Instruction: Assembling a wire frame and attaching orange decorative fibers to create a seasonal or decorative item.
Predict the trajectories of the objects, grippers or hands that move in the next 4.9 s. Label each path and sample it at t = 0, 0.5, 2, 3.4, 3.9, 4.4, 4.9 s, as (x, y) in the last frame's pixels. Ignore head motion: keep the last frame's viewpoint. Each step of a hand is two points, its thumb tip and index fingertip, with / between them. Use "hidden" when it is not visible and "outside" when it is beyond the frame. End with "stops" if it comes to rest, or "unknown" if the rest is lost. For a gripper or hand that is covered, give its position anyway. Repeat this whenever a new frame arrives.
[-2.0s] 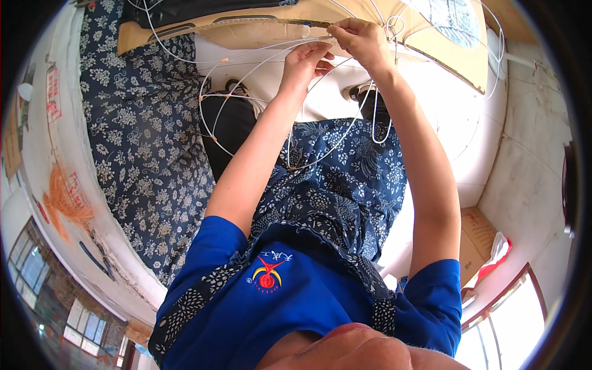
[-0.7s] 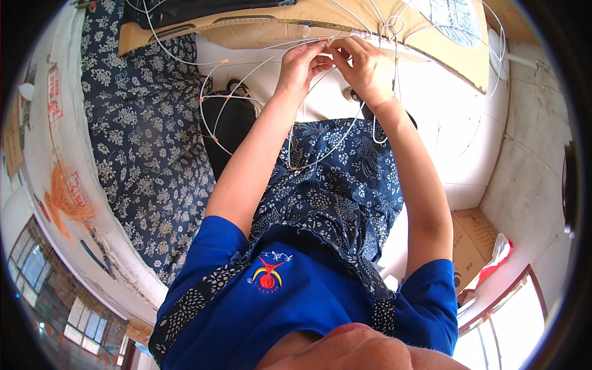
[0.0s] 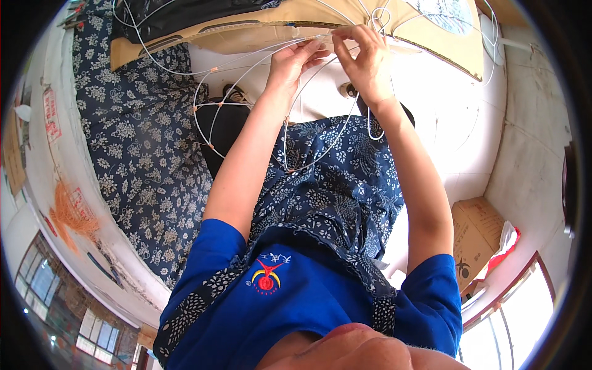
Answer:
white wire frame: (326, 59) (325, 57) (325, 54) (314, 48) (297, 74) (325, 61) (322, 56)
small white glue bottle: (22, 112) (22, 112) (22, 112) hidden hidden hidden (359, 71)
left hand: (316, 43)/(319, 40) (314, 43)/(315, 43) (315, 44)/(322, 45) (334, 37)/(340, 45) (354, 44)/(361, 55) (334, 47)/(341, 55) (321, 50)/(325, 53)
right hand: (336, 40)/(337, 36) (319, 25)/(323, 27) (316, 25)/(320, 26) (68, 82)/(61, 71) (26, 111)/(35, 80) unknown

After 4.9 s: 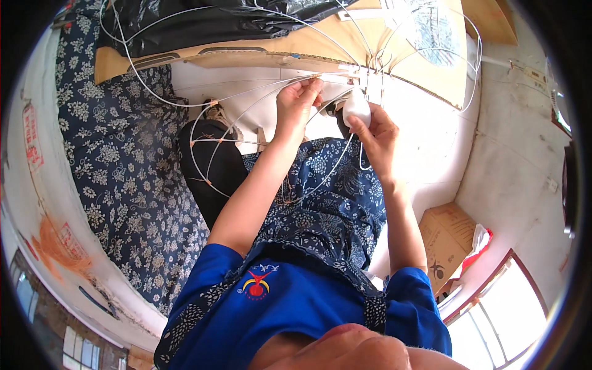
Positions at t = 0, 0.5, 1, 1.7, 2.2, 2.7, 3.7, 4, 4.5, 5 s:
white wire frame: (319, 88) (319, 93) (320, 94) (319, 93) (318, 93) (323, 91) (320, 67) stops
small white glue bottle: (356, 108) (343, 106) (341, 105) (344, 104) (339, 104) (362, 101) hidden hidden hidden hidden
blue-handled cutting pliers: (102, 303) (102, 303) (102, 303) (102, 303) (102, 303) (102, 303) (102, 303) (102, 303) (114, 309) (369, 182)
left hand: (320, 83)/(322, 85) (317, 87)/(319, 88) (317, 86)/(320, 86) (317, 87)/(319, 87) (316, 87)/(319, 87) (323, 89)/(323, 88) (207, 173)/(197, 166) (207, 172)/(197, 166) (217, 166)/(207, 158) (286, 131)/(284, 116)
right hand: (351, 116)/(356, 108) (342, 115)/(349, 108) (337, 112)/(345, 106) (341, 111)/(348, 104) (337, 111)/(345, 104) (359, 107)/(360, 99) unknown

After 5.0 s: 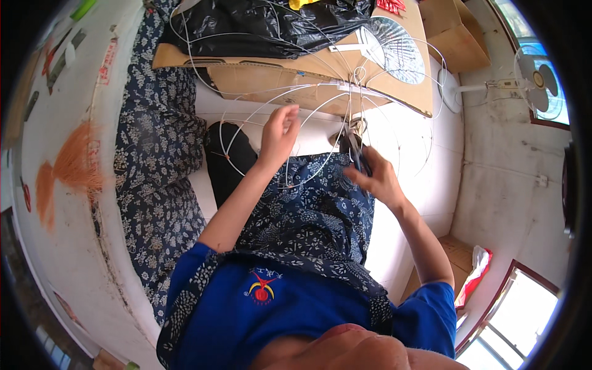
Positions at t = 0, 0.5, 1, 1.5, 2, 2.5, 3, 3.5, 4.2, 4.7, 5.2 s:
blue-handled cutting pliers: (357, 154) (362, 223) (347, 93) (338, 91) (336, 89) (339, 90) (311, 109) (73, 190) (66, 94) (67, 104) (67, 104)
thin orange fiber strand: hidden hidden hidden hidden hidden hidden hidden hidden hidden (75, 258) (224, 154)
left hand: (295, 119)/(295, 111) (319, 95)/(319, 97) (316, 95)/(316, 97) (319, 94)/(319, 95) (319, 94)/(319, 96) (321, 96)/(321, 98) (249, 170)/(248, 165) (102, 277)/(96, 272) (84, 256)/(82, 260) (71, 266)/(69, 268) (114, 224)/(114, 225)
right hand: (344, 177)/(355, 168) (362, 230)/(346, 226) (363, 100)/(355, 91) (357, 95)/(348, 91) (350, 91)/(342, 86) (343, 95)/(345, 88) (308, 118)/(300, 113) (60, 196)/(71, 193) (67, 102)/(69, 79) (57, 142)/(48, 133) (214, 200)/(205, 189)

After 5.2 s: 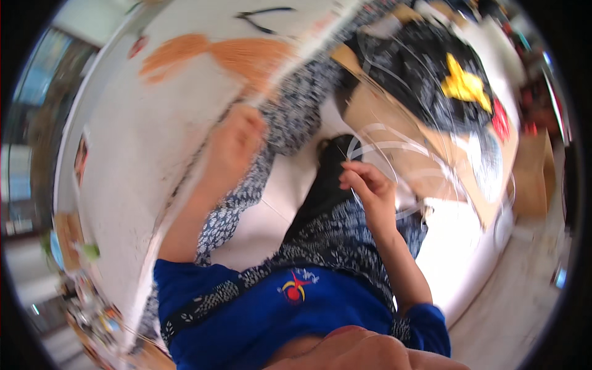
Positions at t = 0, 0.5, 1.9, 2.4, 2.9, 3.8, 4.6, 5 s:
thin orange fiber strand: (342, 157) (373, 201) (357, 216) (355, 216) (362, 217) (378, 223) (389, 221) (393, 218)
left hand: (254, 126)/(252, 127) (394, 212)/(392, 210) (390, 215)/(403, 181) (378, 225)/(394, 193) (371, 231)/(389, 200) (409, 202)/(407, 202) (418, 209)/(417, 207) (421, 201)/(418, 200)
right hand: (351, 175)/(347, 164) (413, 213)/(407, 205) (400, 208)/(390, 204) (410, 207)/(400, 200) (420, 205)/(410, 198) (412, 231)/(410, 222) (423, 214)/(415, 207) (422, 217)/(419, 213)

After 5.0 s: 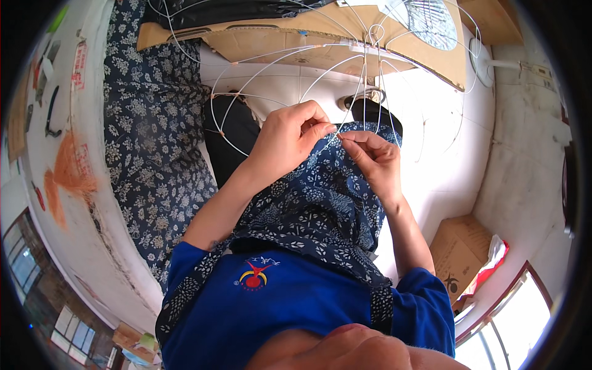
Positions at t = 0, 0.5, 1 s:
thin orange fiber strand: (336, 134) (317, 38) (316, 41)
left hand: (330, 127)/(325, 128) (312, 59)/(308, 51) (323, 53)/(322, 48)
right hand: (347, 143)/(342, 138) (344, 32)/(340, 29) (325, 32)/(318, 27)

